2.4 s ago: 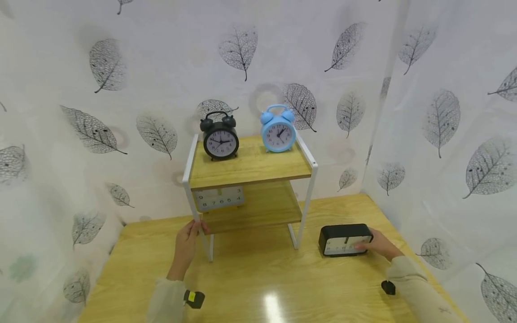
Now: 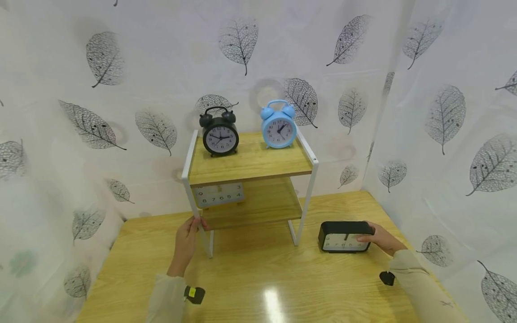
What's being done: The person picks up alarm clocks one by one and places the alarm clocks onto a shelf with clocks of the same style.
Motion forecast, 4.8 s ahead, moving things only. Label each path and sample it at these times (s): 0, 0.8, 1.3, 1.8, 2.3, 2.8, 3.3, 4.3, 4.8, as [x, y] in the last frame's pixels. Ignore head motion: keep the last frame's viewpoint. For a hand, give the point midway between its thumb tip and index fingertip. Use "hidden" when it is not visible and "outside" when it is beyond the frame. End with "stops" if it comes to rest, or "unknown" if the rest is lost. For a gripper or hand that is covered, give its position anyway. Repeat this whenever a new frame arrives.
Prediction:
black rectangular alarm clock: [345, 237] [345, 237] [345, 238] [345, 238] [345, 238] [345, 238] [345, 237] [351, 231] [354, 229]
right hand: [359, 230] [356, 233] [349, 233] [344, 234] [345, 234] [345, 234] [345, 233] [350, 227] [353, 224]

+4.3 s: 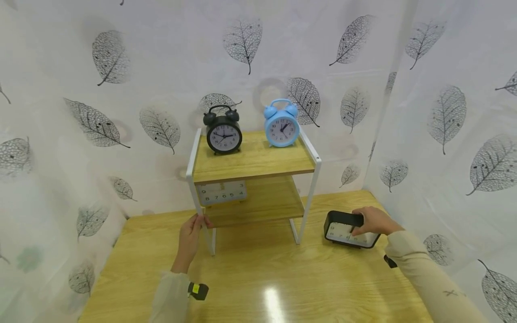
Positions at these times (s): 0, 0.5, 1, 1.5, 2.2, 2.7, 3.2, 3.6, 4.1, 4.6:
black rectangular alarm clock: [352, 230] [355, 227] [358, 226] [360, 220] [361, 208] [357, 198] [349, 188] [341, 181] [329, 179] [323, 178]
right hand: [351, 226] [354, 222] [358, 221] [359, 216] [359, 204] [354, 195] [347, 184] [339, 178] [328, 178] [322, 177]

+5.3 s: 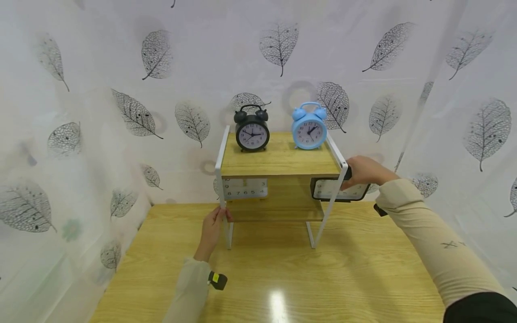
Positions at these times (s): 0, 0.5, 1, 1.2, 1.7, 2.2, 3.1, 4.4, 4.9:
black rectangular alarm clock: [340, 184] [334, 184] [328, 184] [326, 184] [323, 186] [319, 188] [308, 187] [304, 188] [303, 188]
right hand: [340, 182] [336, 179] [329, 177] [326, 175] [321, 173] [316, 175] [307, 166] [301, 171] [300, 171]

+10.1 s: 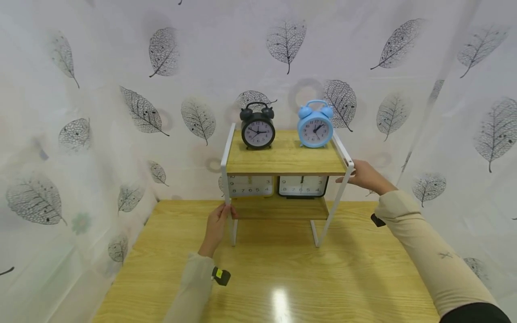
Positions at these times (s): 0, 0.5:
right hand: [339, 175] [348, 188]

